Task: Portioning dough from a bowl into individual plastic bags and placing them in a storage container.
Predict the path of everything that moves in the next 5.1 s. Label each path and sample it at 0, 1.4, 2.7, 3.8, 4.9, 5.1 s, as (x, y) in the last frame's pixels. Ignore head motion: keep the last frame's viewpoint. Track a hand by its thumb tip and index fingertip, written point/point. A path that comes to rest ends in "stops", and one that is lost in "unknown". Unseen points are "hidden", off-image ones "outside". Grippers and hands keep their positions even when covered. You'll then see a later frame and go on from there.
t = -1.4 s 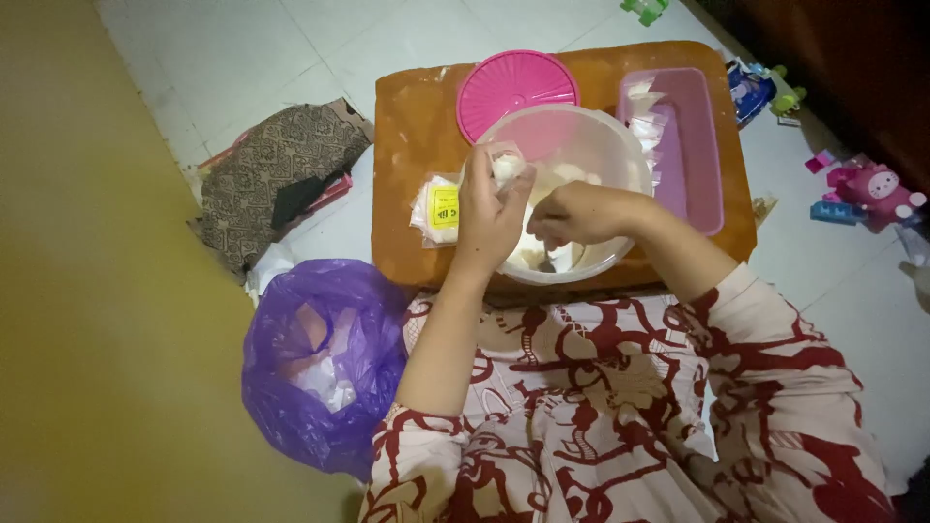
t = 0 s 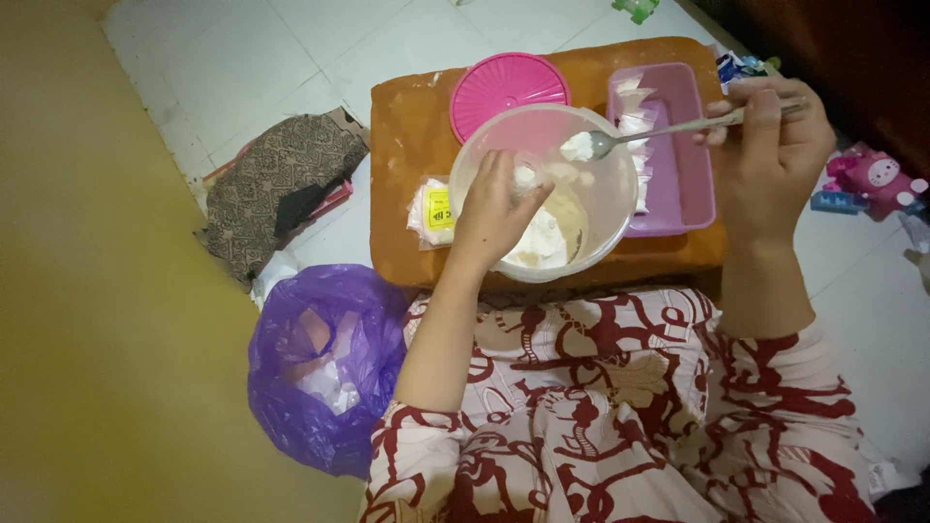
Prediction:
metal spoon: (676, 128) (620, 142) (567, 231) stops
small clear plastic bag: (526, 176) (514, 169) (547, 165) (545, 180) (550, 184) (550, 188)
left hand: (547, 185)/(523, 161) (537, 174)/(518, 165) (538, 202)/(523, 168) (527, 170)/(529, 170) (530, 174)/(533, 176) (530, 175)/(535, 178)
right hand: (758, 93)/(745, 89) (645, 142)/(633, 130) (580, 147)/(581, 149) (565, 168)/(568, 168) (576, 180)/(576, 169) (572, 182)/(574, 161)

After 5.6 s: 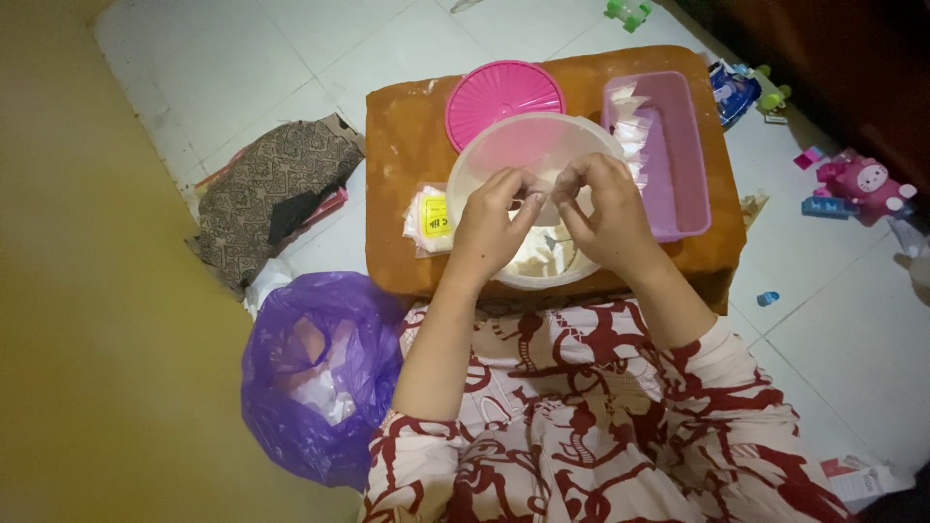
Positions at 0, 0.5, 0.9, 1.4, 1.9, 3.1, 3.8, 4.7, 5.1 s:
small clear plastic bag: (545, 202) (542, 196) (544, 196) (542, 188) (537, 192) (622, 208) (628, 220) hidden hidden
left hand: (539, 195)/(537, 191) (538, 199)/(540, 196) (530, 185)/(526, 192) (524, 178)/(523, 183) (553, 210)/(534, 192) (539, 191)/(518, 167) (518, 178)/(500, 155) (400, 225)/(394, 217) (385, 220)/(386, 218)
right hand: (563, 197)/(564, 186) (552, 197)/(553, 188) (564, 187)/(568, 176) (566, 180)/(566, 170) (557, 185)/(555, 184) (629, 201)/(635, 200) (528, 208)/(532, 195) (523, 214)/(531, 201) (523, 213)/(530, 203)

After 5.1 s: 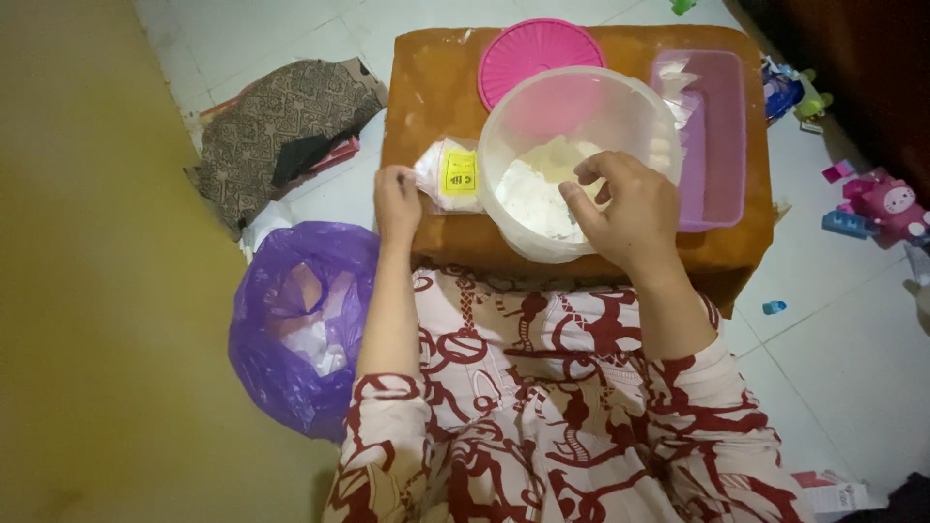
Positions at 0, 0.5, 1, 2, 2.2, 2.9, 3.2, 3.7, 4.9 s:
small clear plastic bag: (418, 177) (452, 153) (599, 142) (599, 157) (599, 157) (601, 159) (596, 156) (588, 152) (588, 147)
pack of plastic bags with yellow label: (455, 173) (477, 174) stops
left hand: (410, 178)/(412, 176) (447, 128)/(454, 129) (597, 140)/(599, 128) (595, 167)/(582, 157) (590, 164)/(583, 166) (590, 182)/(580, 183) (592, 165)/(583, 168) (603, 173)/(589, 119) (620, 194)/(598, 79)
right hand: (574, 187)/(582, 177) (575, 182)/(584, 169) (607, 160)/(613, 138) (596, 168)/(610, 142) (593, 178)/(605, 142) (612, 165)/(608, 166) (618, 172)/(595, 170) (625, 183)/(604, 181) (638, 177)/(610, 152)

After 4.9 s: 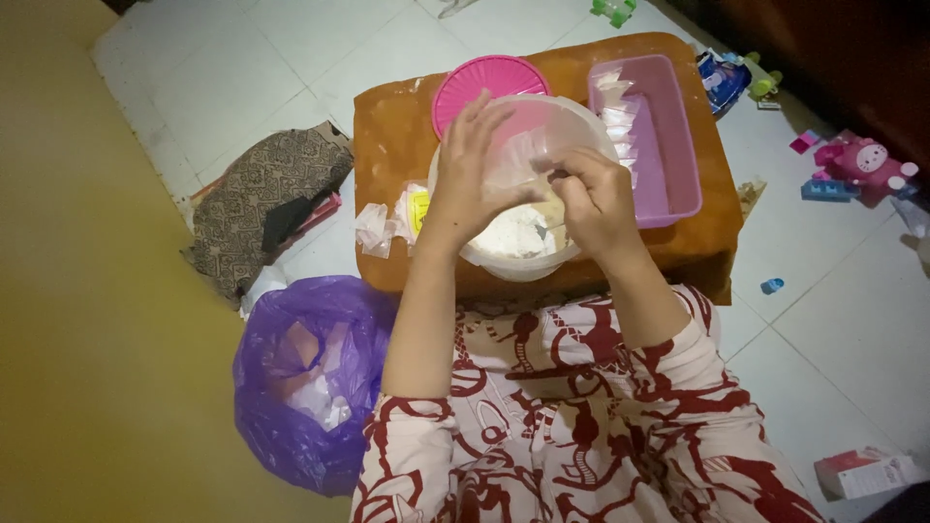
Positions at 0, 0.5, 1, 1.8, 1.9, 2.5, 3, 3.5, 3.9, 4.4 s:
metal spoon: (552, 228) (552, 228) (552, 228) (552, 228) (552, 228) (535, 207) (527, 196) (551, 162) (637, 142) (586, 178)
small clear plastic bag: (517, 166) (515, 179) (515, 177) (514, 164) (504, 162) (487, 199) (490, 203) (504, 200) (521, 207) (526, 203)
left hand: (555, 202)/(515, 107) (530, 201)/(517, 164) (528, 207)/(529, 157) (540, 176)/(513, 159) (534, 167)/(504, 148) (522, 204)/(499, 187) (531, 207)/(502, 194) (537, 211)/(514, 187) (546, 221)/(520, 199) (546, 224)/(524, 193)
right hand: (565, 185)/(536, 167) (543, 191)/(525, 190) (536, 201)/(515, 197) (565, 157)/(545, 131) (583, 140)/(561, 121) (564, 236)/(570, 240) (550, 194)/(543, 198) (598, 150)/(590, 139) (712, 116)/(706, 103) (640, 146)/(628, 142)

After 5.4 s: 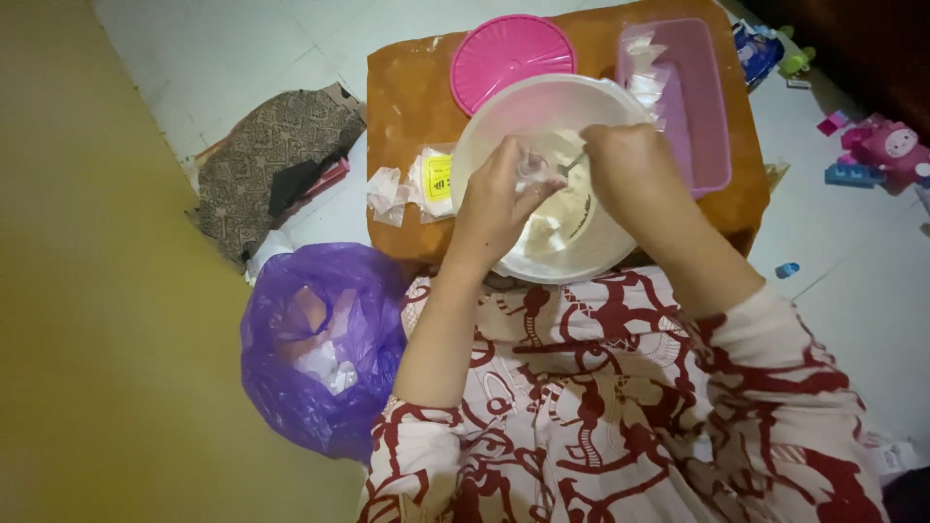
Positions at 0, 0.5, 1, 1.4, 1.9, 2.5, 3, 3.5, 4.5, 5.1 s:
metal spoon: (575, 161) (601, 151) (632, 139) (671, 133) (630, 158) (652, 120) (616, 139) (591, 153) (630, 149) (626, 113)
small clear plastic bag: (535, 171) (533, 169) (539, 184) (546, 187) (550, 182) (529, 163) (527, 156) (534, 166) (550, 179) (530, 157)
left hand: (567, 179)/(530, 165) (573, 196)/(530, 164) (569, 212)/(540, 172) (573, 214)/(540, 177) (569, 208)/(542, 167) (561, 171)/(532, 148) (557, 166)/(530, 136) (573, 189)/(543, 158) (575, 206)/(546, 160) (560, 173)/(529, 136)
right hand: (601, 152)/(597, 159) (570, 162)/(567, 171) (698, 128)/(691, 101) (750, 110)/(743, 94) (715, 128)/(702, 120) (732, 135)/(730, 149) (567, 174)/(559, 169) (627, 140)/(621, 121) (694, 113)/(674, 104) (719, 118)/(731, 149)

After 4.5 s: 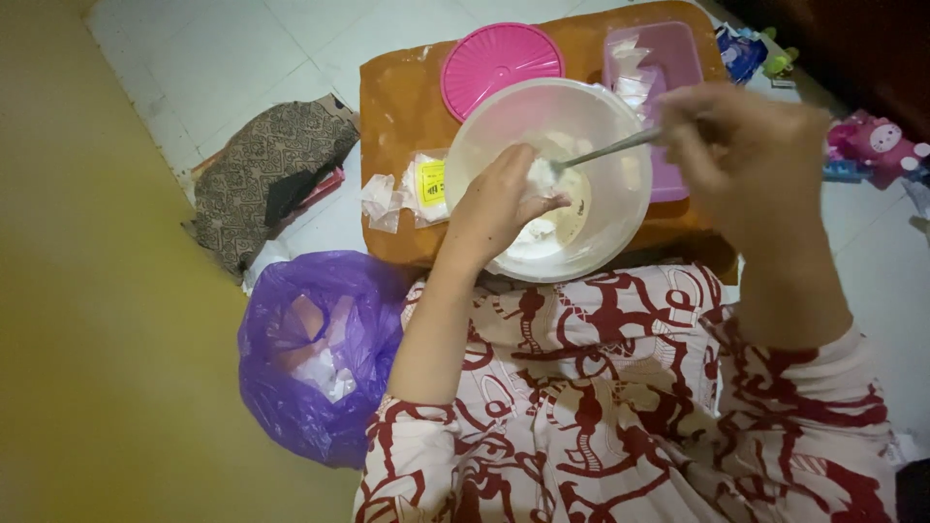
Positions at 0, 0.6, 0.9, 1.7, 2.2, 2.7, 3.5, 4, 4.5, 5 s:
metal spoon: (616, 147) (611, 112) (566, 152) (573, 146) (684, 115) (639, 134) (644, 111) (564, 156) (585, 149) (609, 139)
small clear plastic bag: (541, 179) (521, 157) (515, 157) (525, 165) (534, 175) (539, 174) (513, 151) (518, 157) (526, 161) (527, 168)
left hand: (566, 205)/(537, 161) (551, 173)/(519, 137) (559, 173)/(515, 144) (561, 191)/(527, 141) (557, 195)/(534, 166) (563, 198)/(537, 167) (530, 162)/(515, 131) (559, 178)/(521, 138) (565, 182)/(518, 167) (566, 193)/(529, 154)
right hand: (678, 112)/(658, 103) (701, 115)/(714, 145) (593, 147)/(587, 150) (609, 126)/(603, 108) (776, 75)/(771, 62) (708, 96)/(696, 80) (724, 114)/(730, 141) (587, 147)/(577, 156) (560, 172)/(549, 165) (661, 111)/(651, 100)

